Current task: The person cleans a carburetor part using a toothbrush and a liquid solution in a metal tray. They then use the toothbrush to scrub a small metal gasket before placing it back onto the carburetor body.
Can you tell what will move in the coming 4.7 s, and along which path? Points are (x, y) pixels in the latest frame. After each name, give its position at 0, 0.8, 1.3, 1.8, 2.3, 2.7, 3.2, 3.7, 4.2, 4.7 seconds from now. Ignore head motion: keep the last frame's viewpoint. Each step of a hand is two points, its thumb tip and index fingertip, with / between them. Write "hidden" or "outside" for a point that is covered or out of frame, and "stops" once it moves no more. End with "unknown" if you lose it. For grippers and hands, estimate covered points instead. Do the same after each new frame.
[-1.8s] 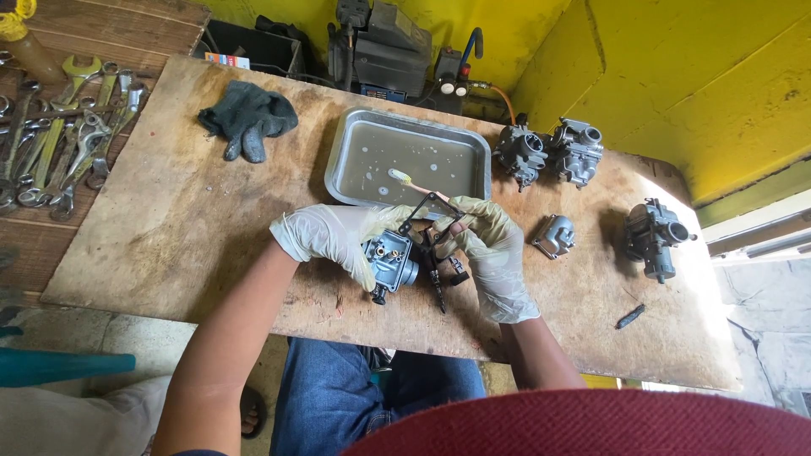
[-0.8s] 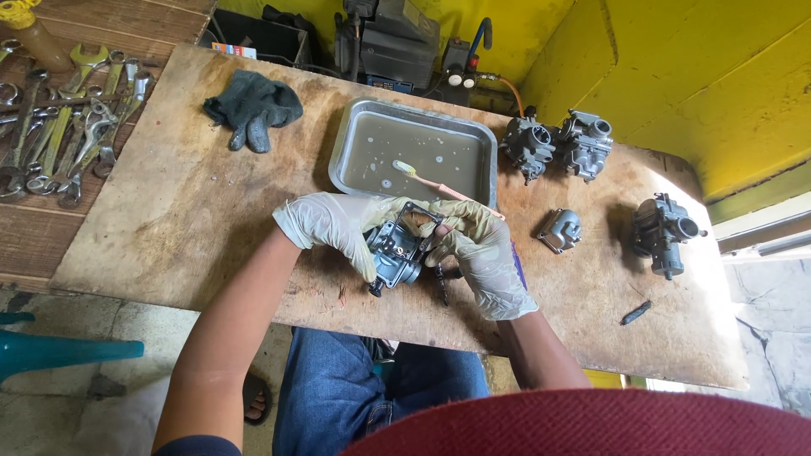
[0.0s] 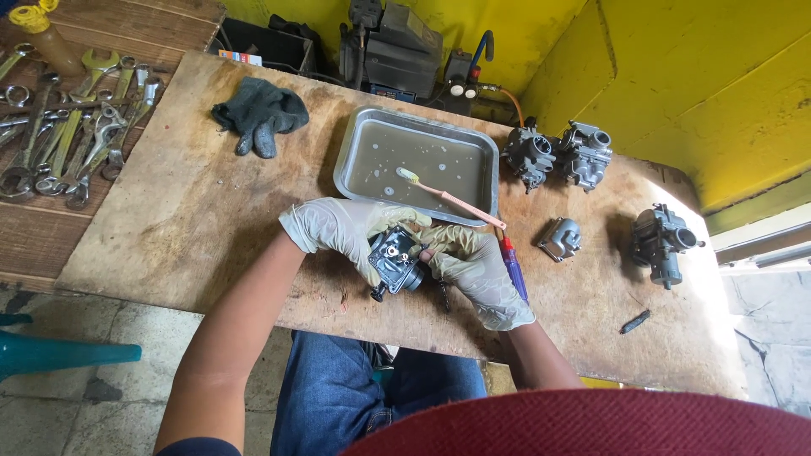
left hand: (379, 282)/(425, 230) (373, 277)/(427, 225) (373, 282)/(421, 237) (378, 290)/(409, 254) (378, 280)/(429, 231) (377, 292)/(432, 237) (377, 288)/(431, 236) (392, 294)/(417, 249) (385, 289)/(420, 245) (328, 324)/(366, 287)
right hand: (410, 252)/(413, 243) (417, 266)/(416, 251) (412, 271)/(409, 255) (406, 213)/(393, 200) (417, 245)/(408, 235) (408, 241)/(402, 228) (403, 244)/(400, 230) (402, 245)/(398, 229) (408, 247)/(400, 231) (410, 244)/(401, 231)

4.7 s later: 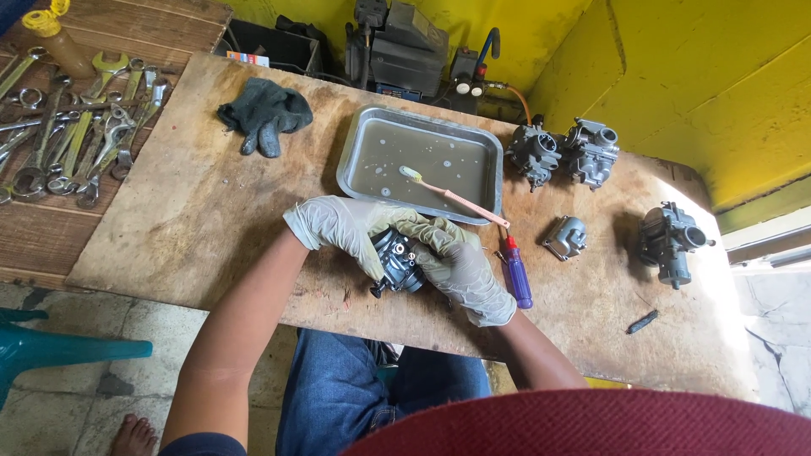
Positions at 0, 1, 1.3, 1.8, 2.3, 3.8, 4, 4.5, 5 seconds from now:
left hand: (331, 322)/(369, 285) (370, 284)/(426, 240) (373, 282)/(434, 238) (373, 288)/(434, 238) (374, 286)/(434, 237) (390, 287)/(428, 247) (380, 290)/(426, 246) (371, 292)/(423, 247) (403, 290)/(440, 252)
right hand: (412, 243)/(403, 230) (385, 273)/(399, 220) (390, 274)/(402, 220) (388, 269)/(402, 219) (392, 261)/(402, 220) (395, 262)/(403, 220) (392, 262)/(404, 218) (387, 260)/(404, 216) (381, 264)/(396, 220)

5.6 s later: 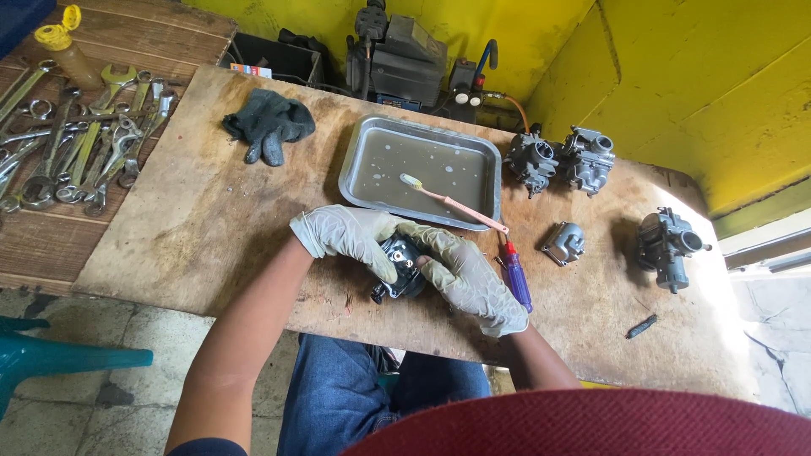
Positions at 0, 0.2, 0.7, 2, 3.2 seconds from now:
left hand: (417, 286)/(422, 264) (399, 305)/(410, 276) (394, 302)/(418, 274) (382, 294)/(425, 276) (392, 294)/(433, 256)
right hand: (412, 254)/(398, 233) (415, 241)/(404, 229) (403, 246)/(401, 235) (409, 252)/(404, 241) (425, 256)/(418, 261)

